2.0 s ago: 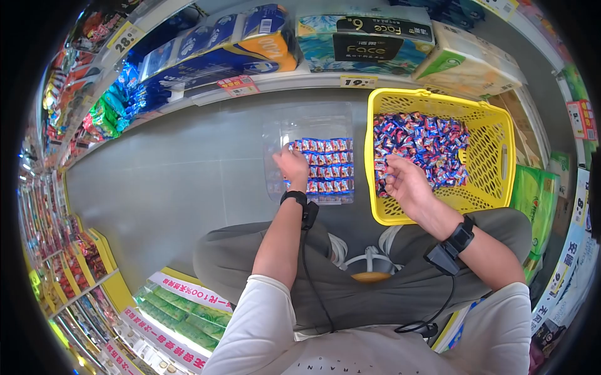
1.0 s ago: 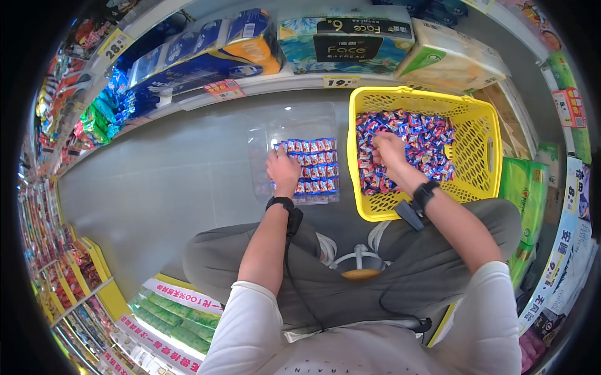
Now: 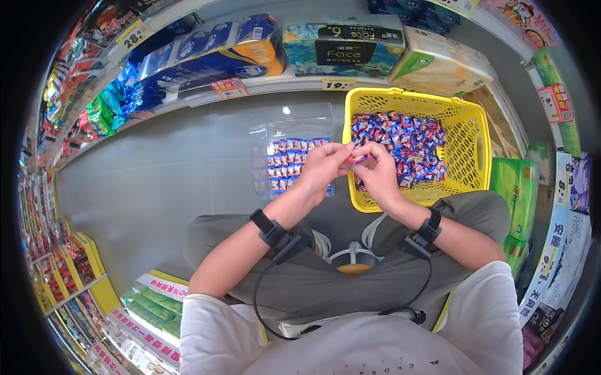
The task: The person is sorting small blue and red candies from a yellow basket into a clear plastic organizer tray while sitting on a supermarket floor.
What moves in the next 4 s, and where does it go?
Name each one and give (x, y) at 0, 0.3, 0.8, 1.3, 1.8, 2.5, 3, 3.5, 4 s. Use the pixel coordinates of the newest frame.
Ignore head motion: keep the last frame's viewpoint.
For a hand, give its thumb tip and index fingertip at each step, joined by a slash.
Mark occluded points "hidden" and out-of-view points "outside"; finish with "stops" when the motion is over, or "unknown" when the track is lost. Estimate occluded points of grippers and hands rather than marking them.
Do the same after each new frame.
small blue and red wrapped candy: (357, 159) (346, 157) (345, 160) (352, 146) (279, 155) (271, 148) stops
left hand: (351, 144)/(354, 149) (340, 145)/(341, 144) (344, 143)/(339, 143) (346, 151)/(347, 151) (279, 151)/(282, 149) (271, 152)/(275, 150) (314, 135)/(318, 134) (328, 136)/(334, 137) (344, 136)/(341, 138)
right hand: (351, 161)/(355, 154) (361, 152)/(356, 149) (348, 157)/(346, 156) (361, 143)/(363, 143) (364, 149)/(363, 145) (364, 151)/(362, 148) (361, 143)/(363, 135) (363, 151)/(363, 146) (349, 157)/(351, 144)

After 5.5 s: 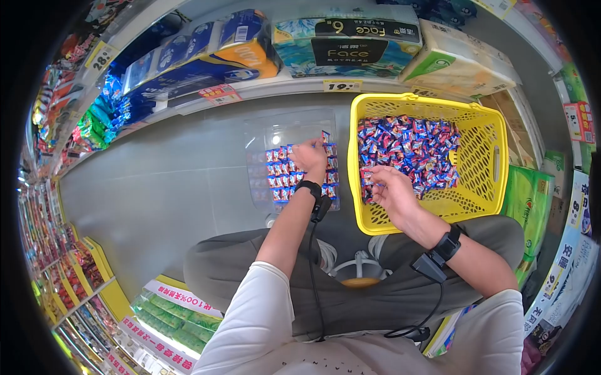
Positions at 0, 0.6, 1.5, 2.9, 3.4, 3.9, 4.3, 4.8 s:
small blue and red wrapped candy: hidden hidden hidden (365, 171) (353, 168) (356, 177) (361, 178) (325, 157)
left hand: (320, 138)/(316, 140) (325, 139)/(322, 135) (346, 151)/(349, 154) (362, 170)/(360, 167) (349, 163)/(353, 161) (351, 163)/(352, 163) (354, 171)/(353, 172) (328, 157)/(328, 158)
right hand: (376, 172)/(374, 168) (379, 169)/(377, 165) (379, 173)/(376, 163) (369, 161)/(373, 176) (366, 167)/(362, 180) (361, 172)/(359, 179) (365, 171)/(365, 178) (370, 172)/(367, 164)

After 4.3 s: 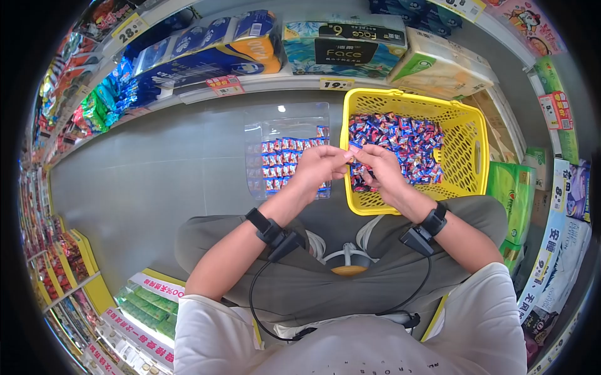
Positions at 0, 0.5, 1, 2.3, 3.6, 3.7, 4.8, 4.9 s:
small blue and red wrapped candy: (352, 153) (320, 140) (310, 129) hidden (313, 131) stops
small blue and red wrapped candy: (368, 172) (365, 168) (363, 169) (354, 157) (349, 158) (349, 159) (301, 130) (303, 130)
left hand: (346, 148)/(345, 151) (323, 140)/(322, 142) (307, 129)/(304, 130) (328, 123)/(325, 122) (343, 155)/(341, 156) (345, 155)/(342, 155) (299, 131)/(296, 132) (301, 131)/(297, 132)
right hand: (356, 147)/(355, 155) (360, 151)/(357, 146) (361, 160)/(362, 153) (357, 157)/(351, 152) (360, 144)/(355, 149) (358, 146)/(355, 150) (363, 152)/(362, 147) (363, 153)/(362, 150)

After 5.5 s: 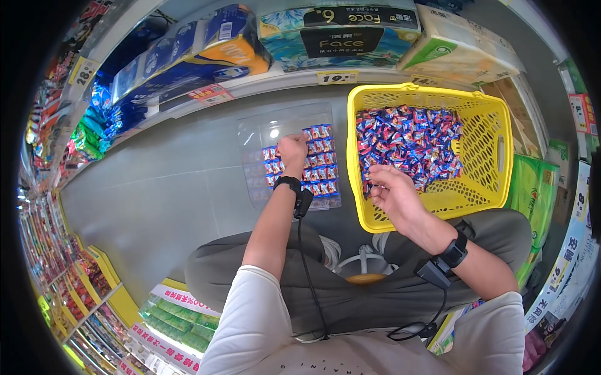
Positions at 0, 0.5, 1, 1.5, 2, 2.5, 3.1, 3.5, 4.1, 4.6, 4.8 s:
small blue and red wrapped candy: hidden hidden hidden (366, 156) (371, 184) (361, 176) (352, 163) (293, 139) (299, 135) stops
left hand: (305, 134)/(303, 136) (302, 133)/(298, 133) (337, 139)/(336, 140) (340, 146)/(344, 145) (365, 168)/(366, 163) (358, 167)/(357, 165) (345, 168)/(347, 170) (293, 140)/(293, 144) (298, 137)/(297, 140) (294, 138)/(289, 140) (295, 138)/(289, 129)
right hand: (375, 172)/(374, 168) (381, 164)/(379, 158) (374, 164)/(364, 161) (364, 161)/(365, 157) (378, 168)/(364, 164) (366, 177)/(362, 174) (375, 168)/(369, 164) (373, 169)/(373, 173) stops

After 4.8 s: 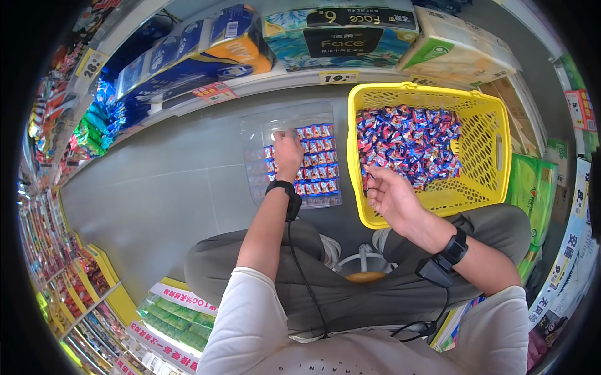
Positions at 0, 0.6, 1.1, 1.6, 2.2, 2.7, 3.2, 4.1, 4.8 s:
small blue and red wrapped candy: hidden hidden hidden (377, 150) (353, 165) (359, 164) (290, 140) (296, 135) (294, 136)
left hand: (296, 137)/(290, 127) (318, 127)/(318, 123) (341, 156)/(348, 150) (346, 157)/(351, 151) (346, 158)/(346, 160) (350, 168)/(351, 169) (289, 147)/(292, 151) (299, 150)/(292, 152) (312, 133)/(316, 136)
right hand: (375, 166)/(371, 170) (382, 162)/(381, 149) (381, 149)/(387, 140) (379, 149)/(388, 151) (358, 163)/(358, 167) (369, 155)/(366, 158) (372, 161)/(368, 163) (374, 167)/(370, 171) (379, 162)/(377, 166)

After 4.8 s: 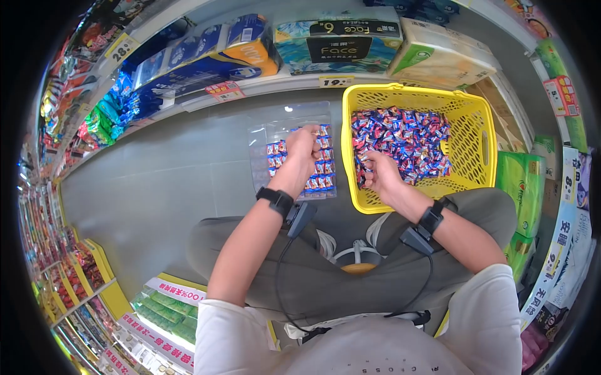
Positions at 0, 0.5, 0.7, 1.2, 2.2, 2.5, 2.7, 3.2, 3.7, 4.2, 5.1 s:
small blue and red wrapped candy: hidden hidden hidden (361, 147) (351, 156) (333, 143) (292, 136) (287, 140) (287, 138) (287, 134) (285, 142)
left hand: (311, 125)/(314, 128) (345, 149)/(348, 153) (337, 142)/(341, 145) (338, 141)/(340, 138) (346, 157)/(347, 160) (316, 149)/(319, 149) (292, 141)/(295, 140) (287, 142)/(286, 144) (290, 154)/(284, 153) (287, 138)/(281, 135) (326, 133)/(333, 136)
right hand: (369, 151)/(368, 155) (369, 142)/(370, 132) (367, 140)/(368, 131) (369, 140)/(367, 142) (358, 146)/(356, 151) (359, 145)/(359, 146) (361, 146)/(360, 149) (359, 153)/(360, 155) (360, 154)/(359, 155) (360, 155)/(361, 156) (371, 151)/(373, 142)

